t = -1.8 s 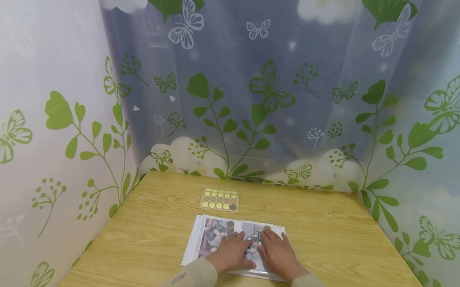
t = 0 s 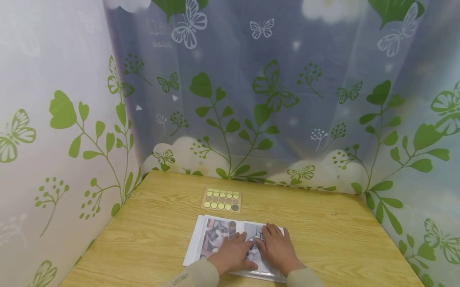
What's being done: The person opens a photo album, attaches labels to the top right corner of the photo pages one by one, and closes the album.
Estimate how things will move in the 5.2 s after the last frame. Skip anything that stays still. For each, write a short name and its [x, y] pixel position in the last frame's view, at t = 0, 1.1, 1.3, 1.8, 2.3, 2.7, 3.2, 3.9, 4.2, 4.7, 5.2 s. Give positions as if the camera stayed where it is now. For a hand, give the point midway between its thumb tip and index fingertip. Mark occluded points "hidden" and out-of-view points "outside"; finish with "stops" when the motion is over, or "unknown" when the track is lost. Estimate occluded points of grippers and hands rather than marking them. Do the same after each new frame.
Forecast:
right hand: [258, 228] [266, 231] [264, 230] [259, 230] [257, 232] [259, 235] [264, 235] [265, 236] [265, 235] [272, 235] [277, 235]

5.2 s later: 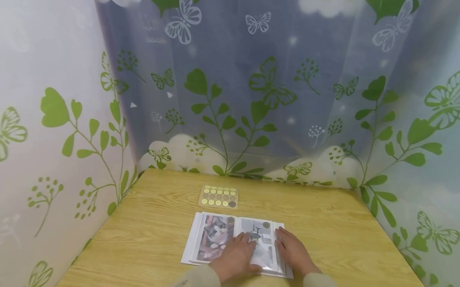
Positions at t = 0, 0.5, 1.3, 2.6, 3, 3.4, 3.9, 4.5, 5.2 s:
left hand: [257, 249] [259, 250] [258, 248] [223, 227] [213, 222] [206, 225] [202, 230] [202, 232] [198, 227]

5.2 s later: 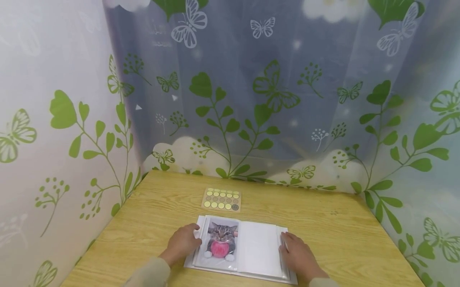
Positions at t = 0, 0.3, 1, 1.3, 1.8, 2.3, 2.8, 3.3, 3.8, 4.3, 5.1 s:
sheet of round gold stickers: [222, 199] [222, 199] [222, 199] [222, 199] [222, 199] [224, 200] [233, 199] [239, 200] [242, 203] [242, 203] [243, 198]
round gold sticker: [235, 207] [235, 207] [235, 207] [235, 207] [235, 207] [237, 207] [248, 203] [255, 204] [257, 208] stops
left hand: [201, 229] [201, 219] [201, 199] [202, 197] [205, 202] [207, 201] [215, 198] [220, 199] [222, 202] [223, 203] [227, 196]
right hand: [279, 234] [277, 226] [254, 209] [246, 207] [240, 209] [241, 207] [251, 202] [259, 203] [262, 207] stops

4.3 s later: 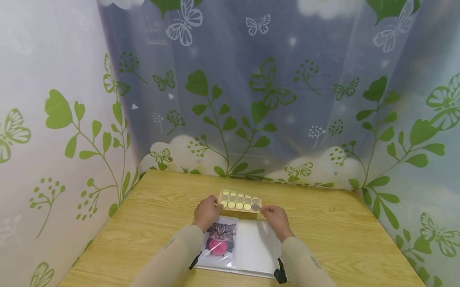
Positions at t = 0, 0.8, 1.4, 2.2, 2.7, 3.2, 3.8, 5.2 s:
sheet of round gold stickers: [240, 202] [240, 197] [235, 196] [234, 197] [232, 198] [230, 193] stops
left hand: [221, 202] [225, 194] [241, 200] [243, 203] [242, 205] [245, 206] stops
right hand: [260, 206] [261, 205] [255, 202] [255, 202] [248, 204] [247, 205] [247, 206] [249, 208]

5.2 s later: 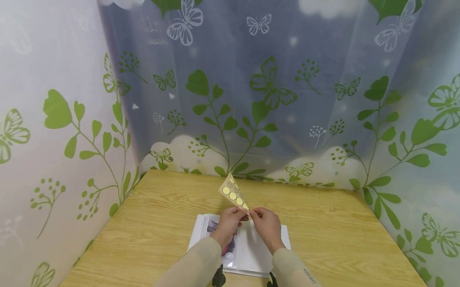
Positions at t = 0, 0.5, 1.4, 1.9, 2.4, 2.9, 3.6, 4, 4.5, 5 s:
sheet of round gold stickers: [233, 194] [235, 195] [222, 201] [226, 201] stops
round gold sticker: [249, 210] [252, 210] [259, 216] [255, 218] [253, 219] [249, 221] [246, 222] [244, 220] [239, 218] [236, 217]
left hand: [247, 208] [245, 208] [229, 203] [232, 206] [233, 208] [230, 224] [222, 238] [219, 241] stops
right hand: [250, 208] [252, 206] [258, 211] [256, 213] [254, 214] [251, 215] [248, 216] [245, 215] [241, 213] [238, 212]

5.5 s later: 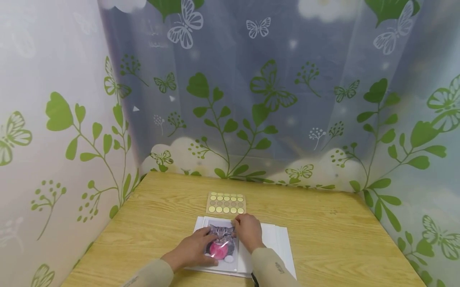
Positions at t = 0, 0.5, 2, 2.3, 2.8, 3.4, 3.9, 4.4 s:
right hand: [233, 218] [231, 221] [228, 226] [225, 225] [221, 230] [225, 233] [229, 230] [228, 227]

